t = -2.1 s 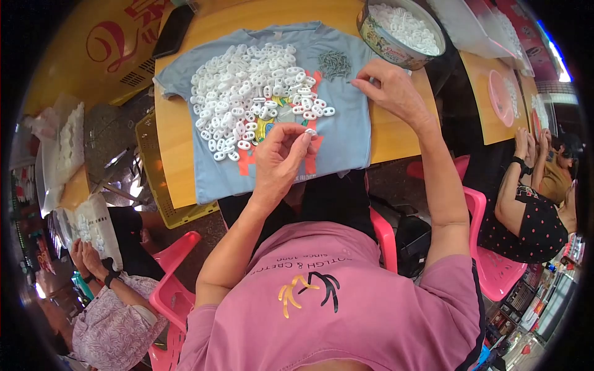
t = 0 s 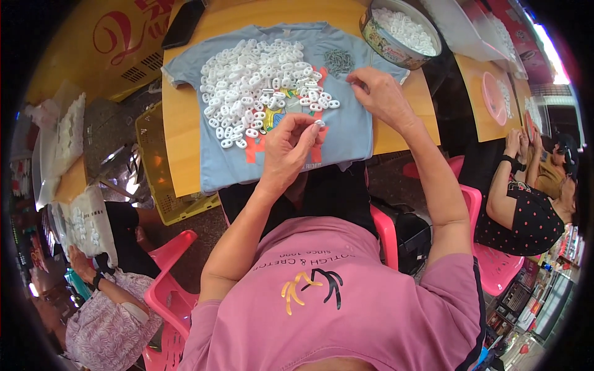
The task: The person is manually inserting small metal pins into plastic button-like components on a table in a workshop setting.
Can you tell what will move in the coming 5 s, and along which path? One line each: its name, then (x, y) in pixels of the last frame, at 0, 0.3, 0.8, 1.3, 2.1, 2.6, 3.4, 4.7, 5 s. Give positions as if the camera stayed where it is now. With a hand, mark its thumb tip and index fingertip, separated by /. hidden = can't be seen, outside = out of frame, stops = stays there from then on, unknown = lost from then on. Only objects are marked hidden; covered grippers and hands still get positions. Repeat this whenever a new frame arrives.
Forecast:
small white plastic insert: (319, 122) (320, 122) (320, 123) (321, 124) (318, 119) (322, 121) (317, 123) (311, 134) (312, 138)
small metal pin: hidden hidden hidden hidden hidden (328, 118) hidden (319, 130) (317, 139)
left hand: (316, 127)/(317, 124) (317, 126)/(317, 123) (317, 128)/(317, 124) (317, 128)/(317, 125) (316, 121)/(316, 119) (320, 125)/(321, 121) (318, 128)/(317, 126) (309, 135)/(310, 135) (311, 140)/(310, 139)
right hand: (356, 85)/(353, 78) (363, 78)/(357, 71) (359, 78)/(356, 74) (343, 79)/(346, 74) (356, 83)/(351, 79) (333, 113)/(326, 112) (327, 121)/(325, 117) (332, 126)/(327, 129) (325, 138)/(327, 130)

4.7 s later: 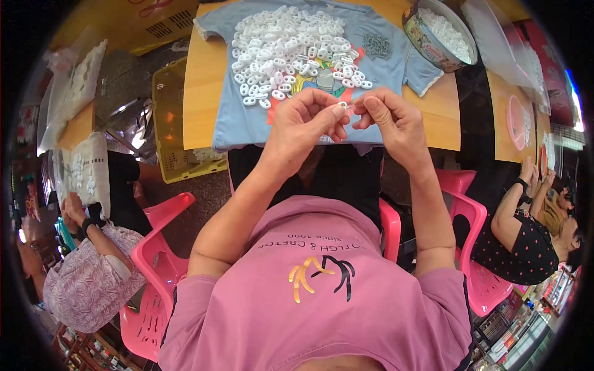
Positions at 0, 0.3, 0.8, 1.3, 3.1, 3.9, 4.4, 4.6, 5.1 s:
small white plastic insert: (343, 106) (343, 110) (331, 125) (308, 112) (330, 98) stops
small metal pin: (351, 105) (348, 112) (334, 127) hidden hidden hidden hidden hidden hidden
white oval two-hole plastic shell: hidden hidden hidden (348, 80) (345, 95) (340, 93) (340, 92) (335, 95) (333, 95)
left hand: (340, 107)/(340, 107) (342, 112)/(340, 111) (329, 126)/(327, 126) (307, 113)/(307, 112) (328, 100)/(328, 101) stops
right hand: (365, 103)/(359, 105) (356, 112)/(359, 105) (340, 128)/(342, 124) (356, 85)/(357, 76) (355, 98)/(347, 87) (350, 100)/(346, 85) (349, 98)/(345, 86) (345, 100)/(342, 87) (342, 102)/(338, 89)

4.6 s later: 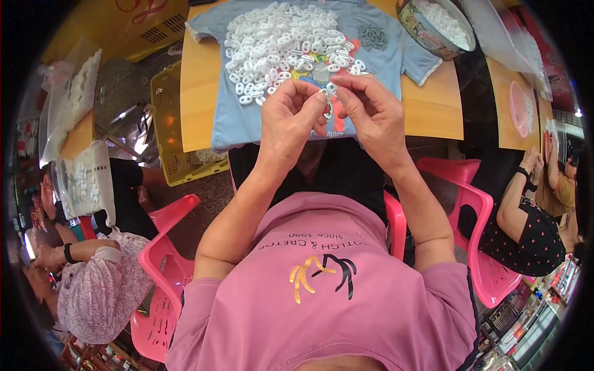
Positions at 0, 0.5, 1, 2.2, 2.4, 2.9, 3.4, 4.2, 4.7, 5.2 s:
white oval two-hole plastic shell: (331, 88) (329, 88) (322, 112) (181, 158) hidden hidden hidden hidden hidden hidden
left hand: (324, 93)/(321, 95) (323, 94)/(323, 96) (319, 121)/(320, 104) (187, 155)/(171, 143) (188, 151)/(166, 139) (247, 102)/(246, 87) (283, 69)/(284, 61) (285, 67)/(285, 60) (326, 59)/(326, 55) (326, 60)/(328, 57)
right hand: (342, 93)/(338, 79) (339, 95)/(334, 82) (335, 112)/(327, 85) (332, 65)/(333, 59) (326, 52)/(326, 47) (310, 59)/(315, 54) (334, 86)/(335, 77) (342, 99)/(343, 90) stops

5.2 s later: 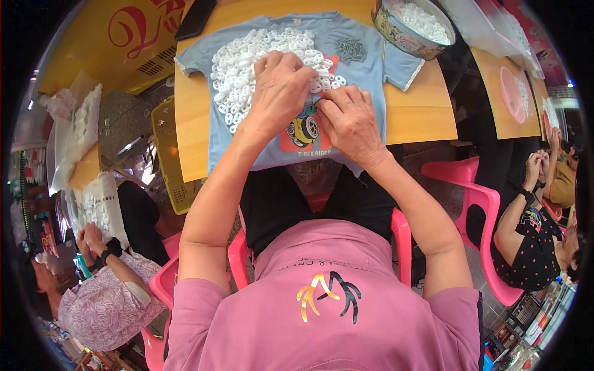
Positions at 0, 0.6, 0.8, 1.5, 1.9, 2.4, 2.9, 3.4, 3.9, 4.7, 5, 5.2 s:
small white plastic insert: hidden hidden hidden (318, 84) (314, 106) (303, 126) (307, 126) (306, 131) (307, 131) (300, 119) (308, 110) (308, 111)
left hand: (307, 81)/(308, 77) (316, 79)/(315, 76) (318, 78)/(317, 74) (307, 84)/(307, 79) (309, 110)/(308, 103) (302, 133)/(303, 127) (306, 129)/(305, 125) (303, 134)/(303, 129) (303, 136)/(303, 129) (301, 122)/(299, 118) (307, 114)/(308, 111) (307, 116)/(307, 112)
right hand: (324, 115)/(324, 105) (324, 114)/(323, 103) (323, 115)/(323, 103) (333, 92)/(334, 82) (323, 112)/(319, 107) (310, 129)/(311, 124) (368, 76)/(368, 72) (369, 79)/(369, 74) (363, 87)/(363, 81) (372, 71)/(372, 69) (333, 100)/(324, 92) (322, 105)/(316, 101)

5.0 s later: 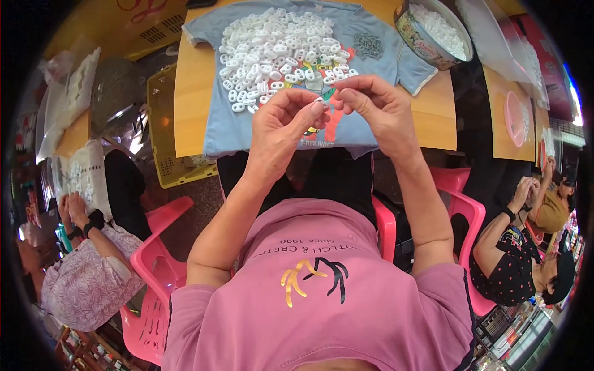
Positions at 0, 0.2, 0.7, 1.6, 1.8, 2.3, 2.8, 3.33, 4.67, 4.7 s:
small white plastic insert: (319, 100) (320, 101) (318, 105) (318, 109) (316, 108) (316, 126) (301, 128) (287, 121) (258, 124) (258, 124)
small metal pin: (332, 89) (325, 96) (322, 103) (325, 110) (324, 115) (320, 127) (306, 129) (293, 119) hidden hidden
left hand: (318, 104)/(318, 100) (319, 106)/(319, 102) (318, 111)/(317, 107) (318, 113)/(317, 111) (316, 112)/(316, 110) (314, 130)/(311, 128) (299, 131)/(299, 129) (284, 125)/(286, 123) (257, 127)/(257, 126) (258, 127)/(257, 126)
right hand: (347, 94)/(338, 84) (335, 98)/(329, 92) (330, 107)/(327, 105) (333, 110)/(334, 105) (327, 110)/(329, 108) (325, 124)/(328, 120) (312, 126)/(317, 123) (302, 118)/(300, 120) (282, 95)/(282, 86) (284, 96)/(284, 87)

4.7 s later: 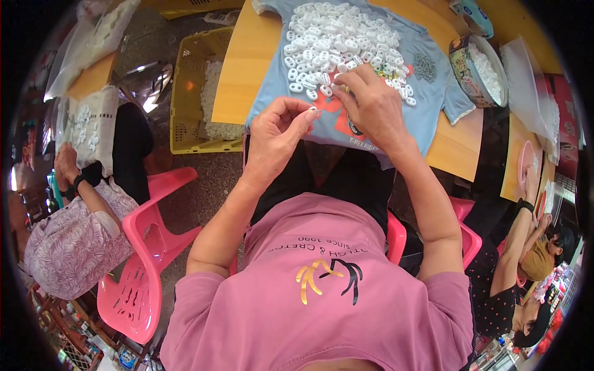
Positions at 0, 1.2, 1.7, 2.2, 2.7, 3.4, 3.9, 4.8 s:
small white plastic insert: (314, 109) (321, 100) (346, 96) (349, 98) (348, 98) hidden hidden hidden
white oval two-hole plastic shell: hidden (343, 87) (363, 92) (361, 94) (357, 96) (355, 96) (320, 132) (182, 134)
left hand: (313, 112)/(311, 111) (323, 103)/(320, 101) (346, 100)/(342, 99) (350, 101)/(345, 101) (349, 102)/(345, 100) (353, 106)/(347, 97) (318, 135)/(344, 123) (188, 136)/(189, 121)
right hand: (341, 90)/(343, 81) (352, 96)/(352, 87) (371, 97)/(365, 87) (368, 101)/(364, 90) (365, 103)/(360, 90) (363, 104)/(357, 90) (335, 134)/(339, 82) (425, 95)/(424, 92)

